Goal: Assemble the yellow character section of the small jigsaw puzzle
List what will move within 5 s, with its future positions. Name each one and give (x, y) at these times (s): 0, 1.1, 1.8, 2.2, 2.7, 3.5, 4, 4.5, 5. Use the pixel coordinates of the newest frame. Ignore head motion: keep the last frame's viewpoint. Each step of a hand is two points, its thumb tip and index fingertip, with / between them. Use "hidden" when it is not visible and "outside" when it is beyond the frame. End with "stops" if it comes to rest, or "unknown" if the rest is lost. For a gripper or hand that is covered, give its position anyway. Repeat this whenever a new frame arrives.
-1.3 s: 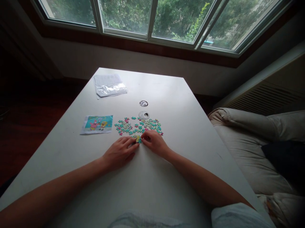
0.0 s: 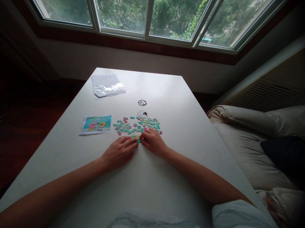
right hand: (142, 140)/(142, 141) (157, 123)/(156, 123) (161, 118)/(159, 118) (160, 119)/(159, 119) (155, 122)/(153, 123) stops

